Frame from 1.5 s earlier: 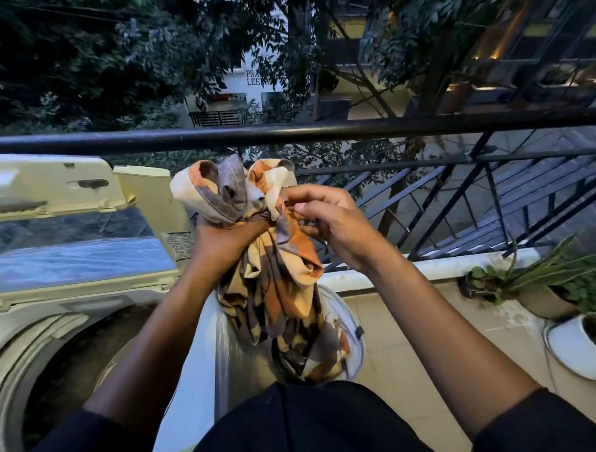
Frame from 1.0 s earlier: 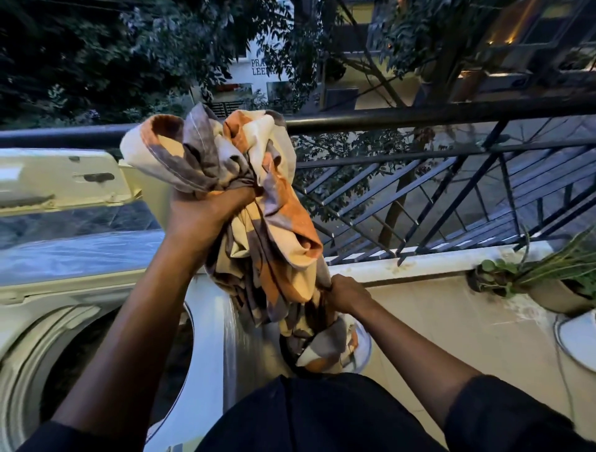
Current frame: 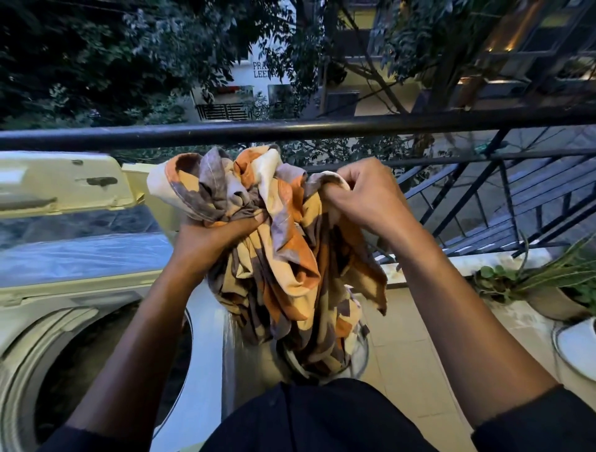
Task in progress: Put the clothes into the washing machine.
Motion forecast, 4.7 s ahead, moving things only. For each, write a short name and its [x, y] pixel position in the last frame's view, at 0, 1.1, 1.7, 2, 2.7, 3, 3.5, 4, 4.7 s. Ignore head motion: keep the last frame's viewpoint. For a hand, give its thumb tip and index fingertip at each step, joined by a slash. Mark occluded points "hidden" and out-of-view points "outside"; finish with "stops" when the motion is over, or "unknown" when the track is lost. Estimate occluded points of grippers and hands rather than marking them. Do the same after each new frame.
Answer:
orange, grey and cream patterned sheet: [275, 242] [262, 230] [301, 246] [288, 264] [272, 231] [267, 234] [284, 248] [284, 265] [262, 234]
left hand: [267, 228]/[242, 200] [259, 200]/[239, 173] [281, 239]/[266, 222] [291, 243]/[282, 226] [269, 213]/[242, 179] [251, 203]/[222, 173] [263, 215]/[235, 186] [285, 236]/[271, 213] [227, 206]/[232, 181]
right hand: [318, 179]/[337, 201] [334, 286]/[336, 287] [357, 168]/[334, 169] [286, 201]/[265, 196] [325, 299]/[324, 279] [340, 300]/[344, 303] [376, 214]/[378, 234] [285, 200]/[273, 211] [334, 308]/[332, 294]

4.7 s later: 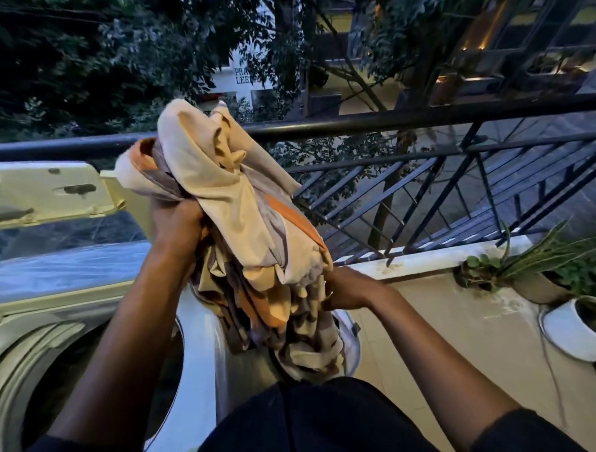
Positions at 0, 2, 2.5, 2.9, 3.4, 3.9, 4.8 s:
orange, grey and cream patterned sheet: [247, 233] [272, 254] [257, 242] [261, 249] [274, 238] [276, 250] [259, 199]
left hand: [208, 206]/[211, 181] [252, 220]/[247, 205] unknown
right hand: [323, 303]/[321, 290] [263, 181]/[250, 189] [334, 266]/[320, 247] [354, 244]/[357, 259] [320, 175]/[300, 166] [283, 165]/[260, 168] [326, 294]/[326, 284]

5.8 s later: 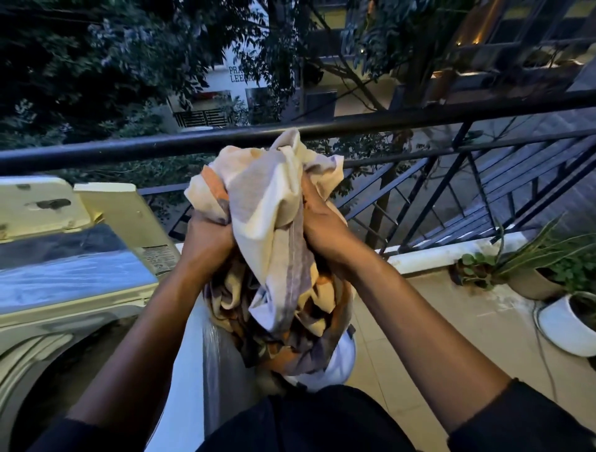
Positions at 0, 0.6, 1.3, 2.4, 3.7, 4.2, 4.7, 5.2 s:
orange, grey and cream patterned sheet: [273, 252] [272, 266] [256, 225] [284, 221] hidden hidden [62, 403] [98, 395]
left hand: [253, 215]/[241, 214] [266, 216]/[245, 198] [229, 176]/[200, 166] [284, 202]/[261, 211] unknown
right hand: [278, 195]/[284, 158] [307, 209]/[291, 194] [313, 299]/[308, 294] [292, 210]/[270, 208] unknown

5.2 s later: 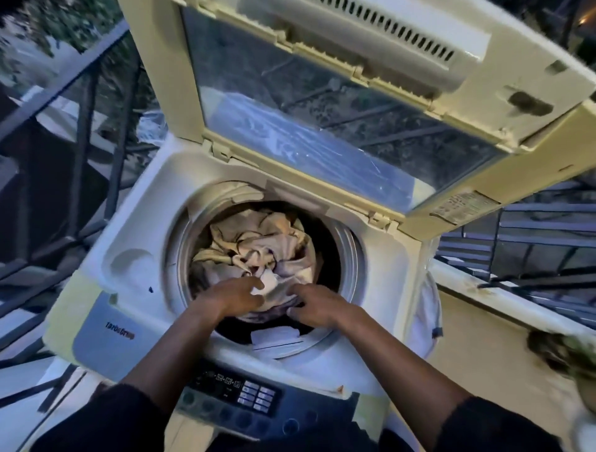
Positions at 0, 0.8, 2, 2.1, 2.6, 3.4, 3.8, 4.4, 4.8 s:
orange, grey and cream patterned sheet: [256, 259] [291, 270] stops
plain beige cloth: hidden hidden [394, 294] [386, 295] [390, 293] [491, 302] outside outside outside
left hand: [263, 297]/[262, 286] [378, 311]/[391, 303] [397, 318]/[395, 321] [392, 317]/[390, 321] [386, 315]/[387, 313] [442, 281]/[446, 284] outside outside outside
right hand: [289, 309]/[287, 290] [423, 319]/[414, 315] [396, 319]/[393, 319] [391, 317]/[393, 317] [395, 308]/[397, 312] [488, 315]/[491, 320] [537, 319]/[541, 303] [548, 311]/[559, 317] outside

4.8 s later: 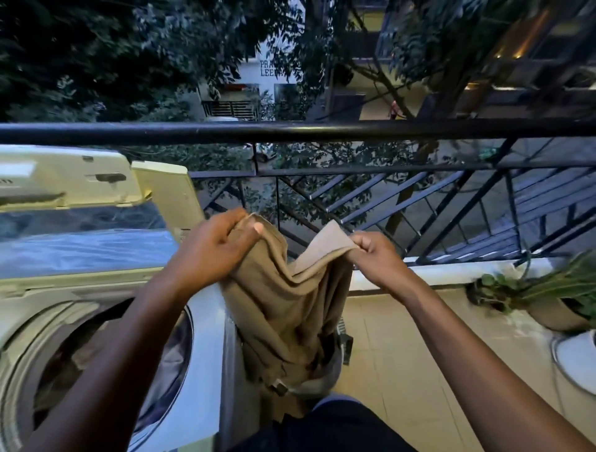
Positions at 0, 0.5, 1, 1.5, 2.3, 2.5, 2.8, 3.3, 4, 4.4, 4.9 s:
plain beige cloth: [287, 294] [293, 297] [285, 277] [293, 292] [260, 274] [285, 298] [309, 288] [284, 271] [276, 292] [293, 296] [271, 260]
left hand: [265, 226]/[256, 236] [291, 238]/[291, 214] [259, 201]/[262, 199] [314, 226]/[308, 227] [219, 154]/[229, 190] [261, 202]/[251, 216] [328, 272]/[303, 238] [254, 179]/[279, 185] [262, 233]/[256, 215] [302, 260]/[296, 245] [236, 194]/[261, 179]
right hand: [335, 244]/[353, 262] [307, 228]/[325, 213] [335, 222]/[335, 229] [310, 201]/[309, 210] [342, 295]/[336, 301] [344, 262]/[333, 266] [307, 202]/[306, 226] [301, 257]/[303, 244] [335, 253]/[324, 255] [298, 217]/[314, 234] [296, 277]/[303, 262]

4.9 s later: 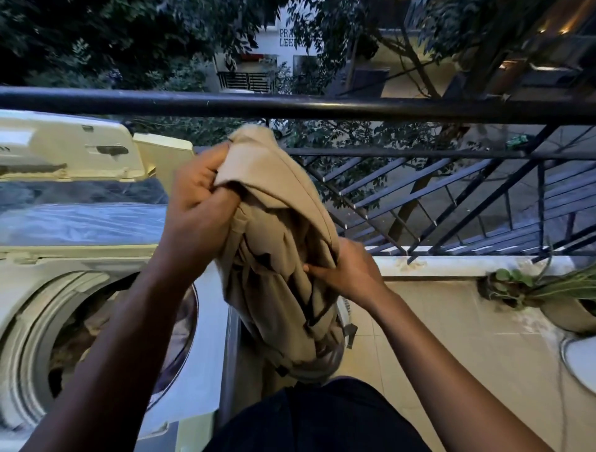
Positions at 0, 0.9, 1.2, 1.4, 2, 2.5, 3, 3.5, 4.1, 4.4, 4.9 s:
plain beige cloth: [277, 247] [306, 265] [296, 260] [276, 233] [279, 245] [297, 267] [281, 246] [281, 252] [304, 282] [301, 275] [281, 236]
left hand: [242, 176]/[269, 161] [318, 249]/[312, 234] [266, 219]/[282, 211] [249, 184]/[269, 180] [226, 201]/[243, 182] [310, 267]/[281, 239] [271, 218]/[253, 190] [263, 225]/[254, 191] [319, 287]/[284, 261] [301, 254]/[288, 224] [273, 224]/[243, 181]
right hand: [303, 265]/[311, 249] [310, 189]/[302, 197] [298, 243]/[316, 216] [298, 279]/[308, 247] [342, 265]/[342, 274] [302, 210]/[312, 221] [304, 281]/[311, 252] [342, 275]/[342, 279] [318, 224]/[326, 245] [329, 225]/[312, 220] [308, 290]/[318, 287]

